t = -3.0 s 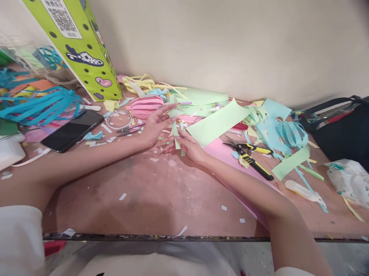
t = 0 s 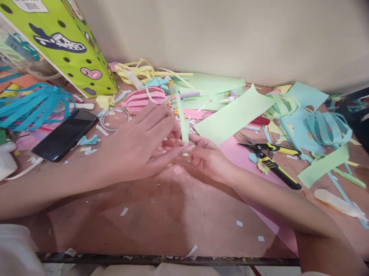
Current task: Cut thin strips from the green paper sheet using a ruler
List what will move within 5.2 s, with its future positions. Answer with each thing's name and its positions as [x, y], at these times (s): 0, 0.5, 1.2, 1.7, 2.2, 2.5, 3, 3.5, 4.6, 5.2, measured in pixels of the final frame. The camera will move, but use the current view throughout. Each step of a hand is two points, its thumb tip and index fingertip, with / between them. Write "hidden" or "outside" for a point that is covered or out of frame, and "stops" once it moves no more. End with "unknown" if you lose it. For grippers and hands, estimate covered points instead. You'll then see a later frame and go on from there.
long light green paper strip: [183, 123] [192, 131] [192, 128] [197, 127] [197, 147] [205, 167] [203, 175] [199, 178] [194, 180] [192, 178]
left hand: [181, 144]/[176, 141] [195, 148]/[182, 164] [200, 151]/[176, 165] [220, 117]/[190, 153] [158, 101]/[166, 96] [180, 141]/[189, 145] [185, 137]/[181, 116] [191, 137]/[187, 140] [188, 135]/[184, 139] [184, 134]/[185, 138]
right hand: [180, 144]/[171, 137] [186, 135]/[177, 127] [188, 128]/[174, 133] [187, 132]/[179, 138] [210, 167]/[198, 176] [189, 165]/[179, 151] [185, 152]/[183, 165] [182, 161]/[180, 170] [181, 168]/[175, 170] [181, 167]/[174, 171]

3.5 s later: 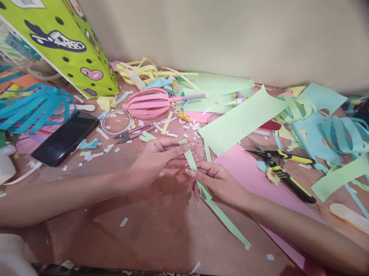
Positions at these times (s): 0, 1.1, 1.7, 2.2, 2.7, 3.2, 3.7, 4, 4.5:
long light green paper strip: [205, 192] [198, 192] [197, 191] [196, 191] [196, 192] [196, 190] [194, 186] [194, 183] [192, 181]
left hand: [196, 147]/[191, 148] [192, 143]/[188, 145] [188, 141]/[189, 145] [190, 143]/[188, 148] [189, 142]/[190, 147] [187, 137]/[187, 143] [188, 131]/[187, 136] [185, 130]/[183, 134] [186, 127]/[183, 131]
right hand: [186, 171]/[183, 180] [184, 178]/[178, 179] [185, 177]/[177, 180] [184, 178]/[176, 180] [184, 179]/[176, 181] [186, 177]/[177, 181] [185, 176]/[177, 183] [185, 175]/[176, 183] [185, 179]/[177, 182]

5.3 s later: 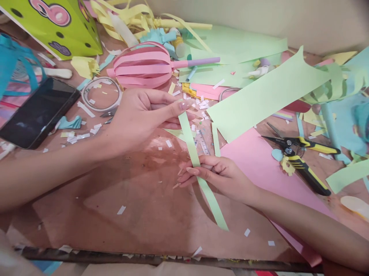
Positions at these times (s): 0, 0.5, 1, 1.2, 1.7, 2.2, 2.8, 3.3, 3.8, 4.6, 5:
long light green paper strip: [198, 170] [196, 163] [196, 162] [196, 162] [199, 162] [201, 162] [208, 160] [213, 160] [225, 151] [209, 156] [207, 162]
left hand: [191, 101]/[187, 108] [187, 94]/[185, 98] [183, 95]/[180, 100] [183, 93]/[182, 99] [182, 95]/[181, 102] [183, 106]/[184, 113] [186, 116]/[184, 121] [182, 103]/[185, 111] [193, 155]/[198, 124] [214, 179]/[224, 151] [212, 171]/[219, 149]
right hand: [190, 169]/[182, 174] [191, 170]/[183, 175] [191, 168]/[183, 174] [191, 168]/[184, 172] [194, 171]/[181, 170] [198, 172]/[184, 153] [202, 169]/[187, 150] [209, 179]/[185, 145] [217, 154]/[202, 125] [201, 159]/[195, 128] [198, 165]/[192, 130]

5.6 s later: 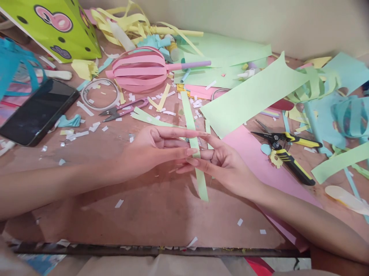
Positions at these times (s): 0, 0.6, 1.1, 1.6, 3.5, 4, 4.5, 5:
long light green paper strip: [194, 146] [192, 149] [185, 139] [184, 141] hidden [134, 140] [146, 139] [165, 148]
pink paper lantern with purple handle: [140, 70] [140, 70] [140, 70] [140, 70] [140, 70] [143, 66] [146, 62] [157, 70]
small pink thread snips: [123, 110] [123, 110] [123, 110] [123, 110] [123, 110] [127, 103] [132, 98] [228, 106]
left hand: [197, 149]/[199, 135] [197, 145]/[195, 134] [188, 132]/[185, 116] [192, 127]/[193, 115] unknown
right hand: [187, 160]/[184, 138] [188, 166]/[180, 133] [275, 121]/[265, 109] [279, 149]/[281, 146] [182, 97]/[163, 83] unknown

